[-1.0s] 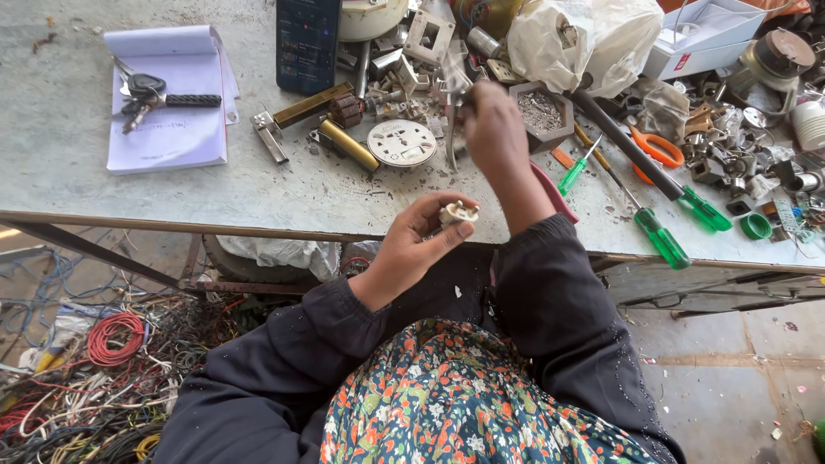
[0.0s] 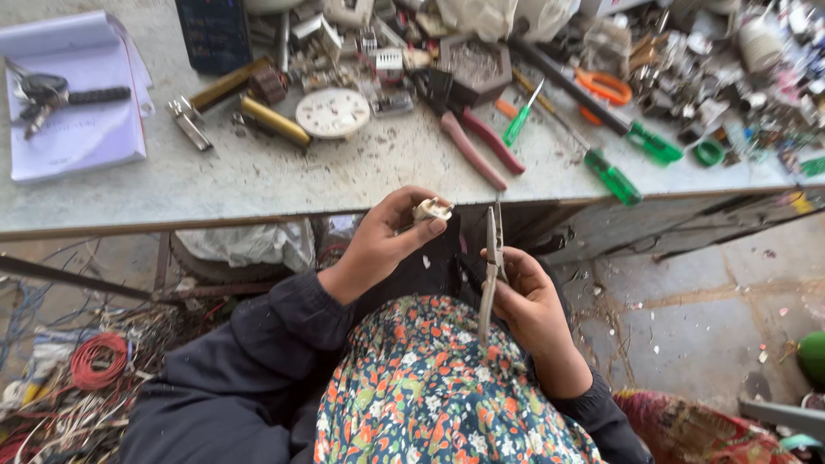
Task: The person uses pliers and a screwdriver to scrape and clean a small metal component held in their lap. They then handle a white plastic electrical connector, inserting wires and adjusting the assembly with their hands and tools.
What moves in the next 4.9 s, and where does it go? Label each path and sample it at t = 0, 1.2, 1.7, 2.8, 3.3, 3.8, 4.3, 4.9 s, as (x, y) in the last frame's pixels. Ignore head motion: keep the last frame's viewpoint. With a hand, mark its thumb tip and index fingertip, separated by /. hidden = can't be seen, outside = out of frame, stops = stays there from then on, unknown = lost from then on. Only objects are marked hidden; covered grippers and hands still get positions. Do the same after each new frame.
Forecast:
white two-pin electrical plug: (433, 210) (456, 237) (457, 244) (459, 242) (468, 249) (466, 241) (463, 246) (462, 254)
silver metal pliers: (492, 268) (480, 285) (481, 276) (475, 274) (488, 267) stops
left hand: (440, 223)/(443, 205) (466, 252)/(460, 235) (469, 252)/(460, 244) (470, 249)/(463, 239) (477, 260)/(475, 244) (455, 256)/(476, 248) (470, 259)/(464, 238) (466, 240)/(460, 259)
right hand: (490, 280)/(489, 251) (470, 301)/(454, 275) (470, 283)/(468, 272) (463, 284)/(459, 283) (476, 279)/(472, 276) (484, 286)/(475, 306) (472, 294)/(464, 292) (476, 288)/(478, 275)

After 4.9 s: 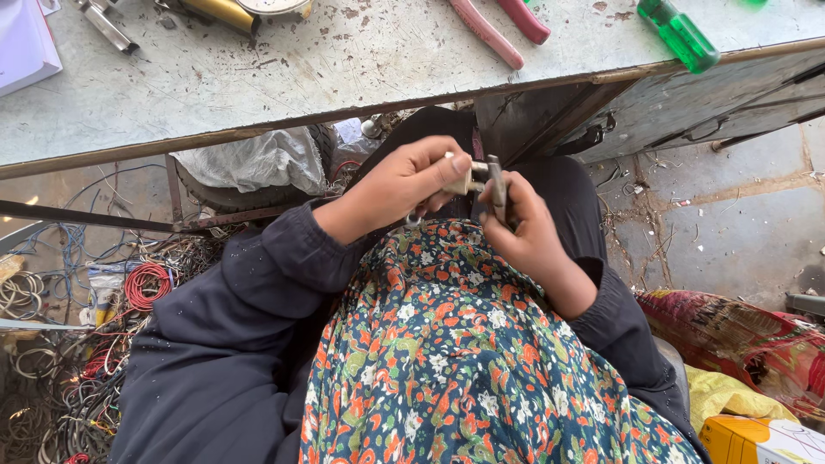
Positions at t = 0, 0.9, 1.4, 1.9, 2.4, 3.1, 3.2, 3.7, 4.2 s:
white two-pin electrical plug: (459, 178) (466, 212) (451, 151) (452, 163) (461, 172) (461, 181) (451, 192) (457, 165) (462, 162)
silver metal pliers: (498, 196) (503, 236) (484, 211) (479, 224) (490, 221) (482, 215) (474, 218) (478, 207) (489, 195)
left hand: (462, 160)/(458, 185) (481, 191)/(461, 214) (450, 147)/(463, 153) (446, 163)/(465, 161) (466, 180)/(470, 165) (459, 160)/(451, 190) (460, 162)/(450, 205) (449, 144)/(459, 171) (468, 171)/(474, 162)
right hand: (486, 215)/(488, 199) (485, 207)/(496, 202) (495, 235)/(459, 207) (475, 251)/(462, 212) (458, 272)/(460, 222) (471, 228)/(471, 211) (474, 228)/(475, 204) (489, 233)/(475, 197) (485, 216)/(479, 191)

